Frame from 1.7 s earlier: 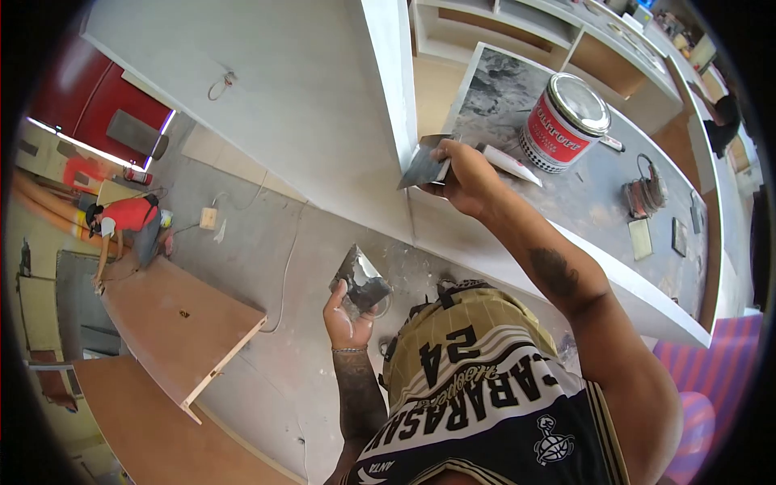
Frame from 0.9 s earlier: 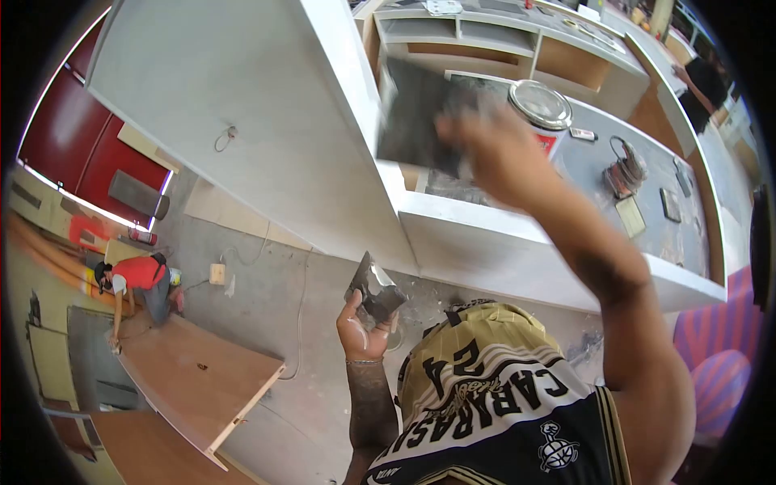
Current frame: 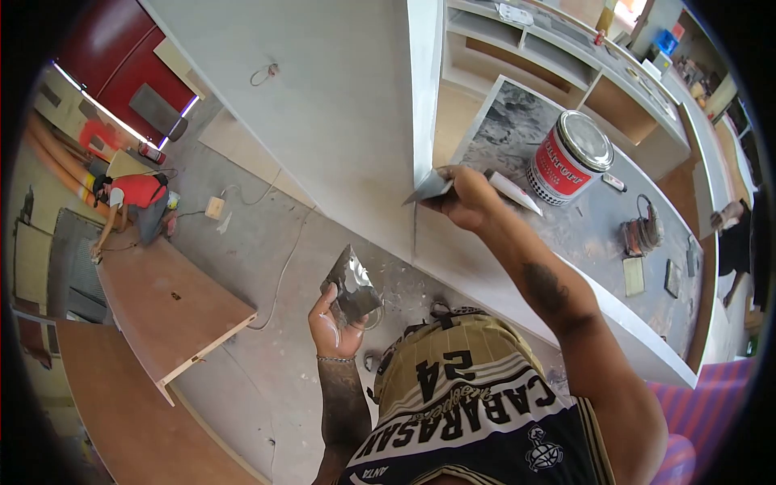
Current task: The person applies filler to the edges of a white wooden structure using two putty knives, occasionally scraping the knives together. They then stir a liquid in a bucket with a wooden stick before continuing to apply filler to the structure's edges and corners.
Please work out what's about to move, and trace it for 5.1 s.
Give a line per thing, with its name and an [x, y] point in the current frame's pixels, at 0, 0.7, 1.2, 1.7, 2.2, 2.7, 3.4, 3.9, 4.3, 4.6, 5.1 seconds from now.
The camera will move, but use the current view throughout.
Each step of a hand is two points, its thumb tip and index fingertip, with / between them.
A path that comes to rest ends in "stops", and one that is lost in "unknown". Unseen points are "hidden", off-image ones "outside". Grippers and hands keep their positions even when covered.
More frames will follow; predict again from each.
metal putty knife: [429, 188] [493, 98] [456, 193] [442, 171] [451, 109] outside [489, 171] [481, 135] [451, 261] [477, 308] [472, 371]
metal putty knife loaded with filler: [352, 285] [374, 274] [354, 260] [362, 272] [375, 268] [377, 265] [350, 244] [394, 257] [406, 256] [451, 293] [418, 326]
left hand: [328, 285]/[338, 273] [353, 271]/[363, 258] [331, 263]/[339, 247] [342, 275]/[348, 262] [354, 267]/[363, 255] [355, 264]/[367, 248] [325, 247]/[344, 224] [371, 258]/[390, 238] [379, 259]/[396, 245] [436, 329]/[447, 304] [397, 339]/[415, 323]
right hand: [441, 170]/[428, 171] [507, 130]/[488, 76] [466, 191]/[457, 190] [451, 160]/[445, 159] [466, 91]/[454, 92] outside [498, 182]/[483, 164] [491, 130]/[477, 130] [483, 291]/[464, 263] [502, 289]/[482, 282] [506, 374]/[483, 378]

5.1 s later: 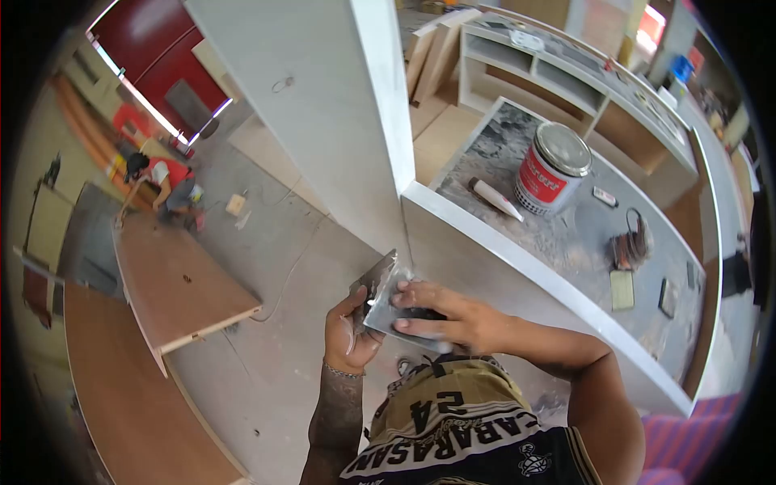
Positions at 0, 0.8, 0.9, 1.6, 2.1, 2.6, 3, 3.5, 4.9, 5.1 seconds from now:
metal putty knife: [403, 310] [423, 118] [423, 124] [443, 167] [483, 219] [477, 133] outside [416, 39] outside [409, 3]
metal putty knife loaded with filler: [373, 281] [406, 307] [406, 308] [424, 295] [434, 250] [395, 254] [411, 274] [403, 274] [416, 250] [405, 254]
left hand: [354, 289]/[372, 279] [389, 312]/[389, 296] [388, 313]/[389, 298] [408, 301]/[409, 285] [411, 256]/[415, 240] [374, 262]/[374, 239] [391, 281]/[393, 263] [383, 279]/[388, 264] [400, 259]/[405, 244] [389, 264]/[393, 248]
right hand: [442, 327]/[406, 310] [440, 129]/[416, 119] [437, 138]/[416, 126] [463, 173]/[439, 165] [512, 226]/[486, 222] [517, 130]/[486, 135] outside [441, 55]/[404, 36] outside [429, 31]/[399, 11]

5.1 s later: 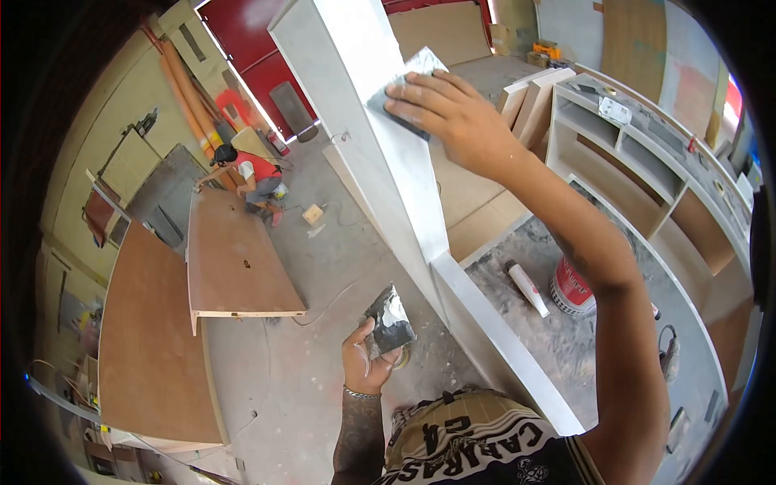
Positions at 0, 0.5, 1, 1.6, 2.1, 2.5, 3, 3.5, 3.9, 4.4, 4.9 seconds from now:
metal putty knife: [410, 92] [452, 200] [440, 236] [435, 112] [461, 229] [464, 311] [475, 311] [470, 322] [438, 341] [450, 193] [431, 53]
metal putty knife loaded with filler: [388, 321] [396, 318] [344, 312] [377, 337] [398, 319] [418, 316] [396, 330] [401, 351] [356, 352] [367, 363] [369, 362]
left hand: [369, 324]/[380, 312] [379, 322]/[390, 310] [330, 316]/[337, 305] [359, 338]/[368, 326] [378, 324]/[388, 312] [409, 325]/[412, 306] [372, 337]/[376, 320] [391, 358]/[395, 340] [333, 356]/[345, 345] [346, 366]/[357, 352] [350, 368]/[360, 355]
right hand: [433, 121]/[396, 103] [467, 225]/[443, 210] [480, 257]/[438, 246] [455, 139]/[423, 123] [483, 256]/[457, 238] [493, 338]/[464, 321] [490, 303]/[480, 302] [484, 326]/[462, 313] [465, 349]/[433, 339] [458, 210]/[448, 179] [435, 70]/[422, 37]

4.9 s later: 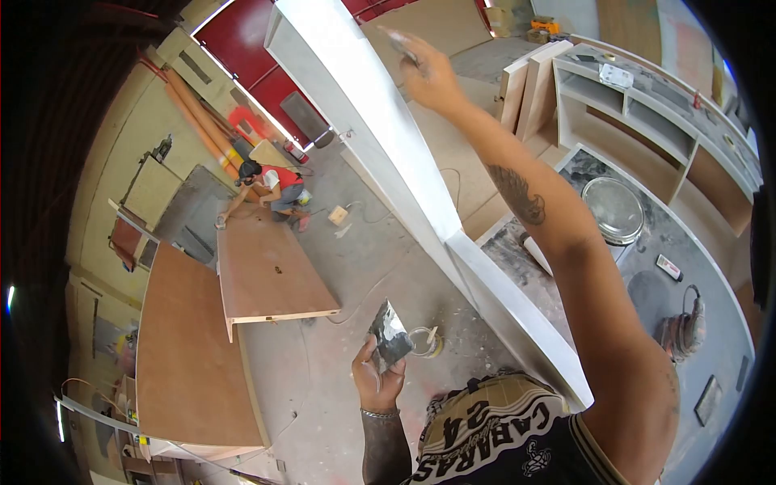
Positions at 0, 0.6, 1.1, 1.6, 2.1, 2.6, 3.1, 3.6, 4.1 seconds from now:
metal putty knife: [401, 47] [466, 287] [366, 40] [434, 125] [436, 250] outside [352, 15] [343, 9] [352, 12]
metal putty knife loaded with filler: [388, 335] [377, 316] [389, 323] [385, 315] [398, 274] [384, 292] [386, 305] [389, 309] [390, 313]
left hand: [370, 341]/[378, 328] [369, 325]/[376, 310] [372, 328]/[380, 313] [370, 321]/[377, 306] [371, 271]/[378, 259] [362, 294]/[366, 281] [367, 308]/[372, 296] [370, 313]/[376, 299] [370, 316]/[376, 303]
right hand: [409, 61]/[391, 35] [469, 272]/[465, 268] [402, 51]/[364, 35] [459, 143]/[427, 139] [467, 268]/[433, 266] outside [385, 14]/[340, 8] [369, 13]/[329, 3] [386, 14]/[341, 3]

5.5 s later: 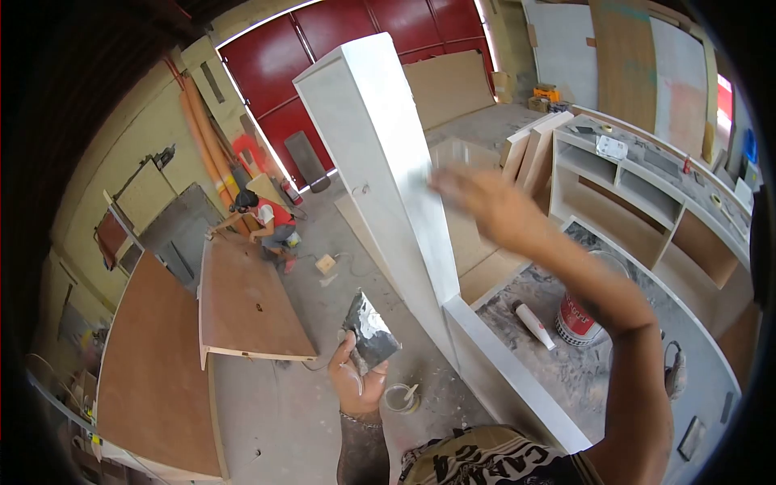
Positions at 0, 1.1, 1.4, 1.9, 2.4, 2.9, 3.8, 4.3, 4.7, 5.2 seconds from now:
metal putty knife: [446, 170] [420, 108] [444, 232] [444, 81] [445, 141] [474, 244] [414, 65] [458, 287] [425, 382] [378, 409]
metal putty knife loaded with filler: [369, 332] [398, 340] [406, 327] [379, 334] [392, 327] [382, 306] [374, 344] [389, 340] [360, 334] [349, 401]
left hand: [351, 337]/[356, 323] [383, 347]/[389, 337] [386, 331]/[393, 320] [360, 340]/[359, 330] [373, 332]/[379, 321] [367, 308]/[376, 293] [359, 346]/[366, 337] [374, 338]/[383, 329] [340, 333]/[350, 328] [344, 383]/[355, 390]
right hand: [474, 201]/[433, 183] [442, 129]/[410, 112] [478, 266]/[443, 240] [465, 121]/[430, 84] [463, 172]/[435, 147] [494, 278]/[481, 245] [426, 89]/[411, 53] [466, 254]/[460, 257] [432, 377]/[437, 374] [381, 410]/[390, 409]

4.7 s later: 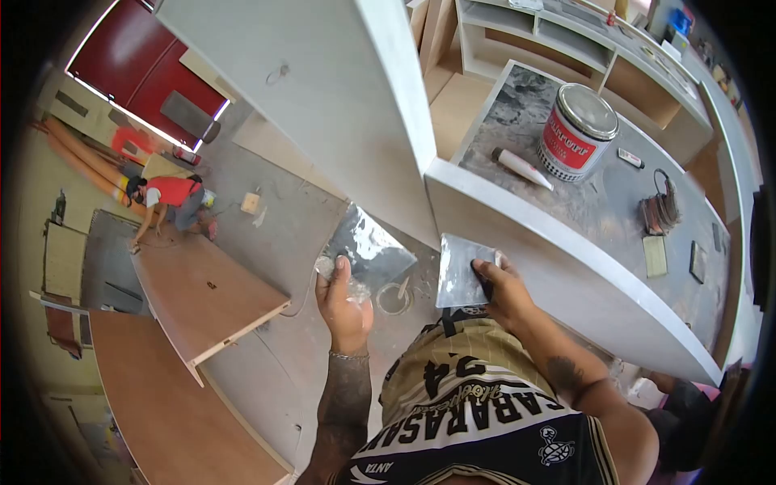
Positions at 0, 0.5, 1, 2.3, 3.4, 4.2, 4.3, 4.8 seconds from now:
metal putty knife: [467, 270] [437, 332] [469, 313] [428, 167] [444, 163] [434, 175] [440, 168] [442, 166]
metal putty knife loaded with filler: [366, 249] [393, 341] [428, 299] [376, 226] stops
left hand: [340, 261]/[347, 247] [375, 323]/[389, 323] [408, 289]/[424, 284] [362, 216]/[375, 214] [361, 220]/[372, 217] stops
right hand: [474, 260]/[474, 255] [443, 332]/[451, 324] [479, 347]/[462, 326] [436, 182]/[433, 172] [455, 176]/[451, 169] [439, 188]/[437, 184] [447, 179]/[446, 175] [449, 179]/[448, 172]

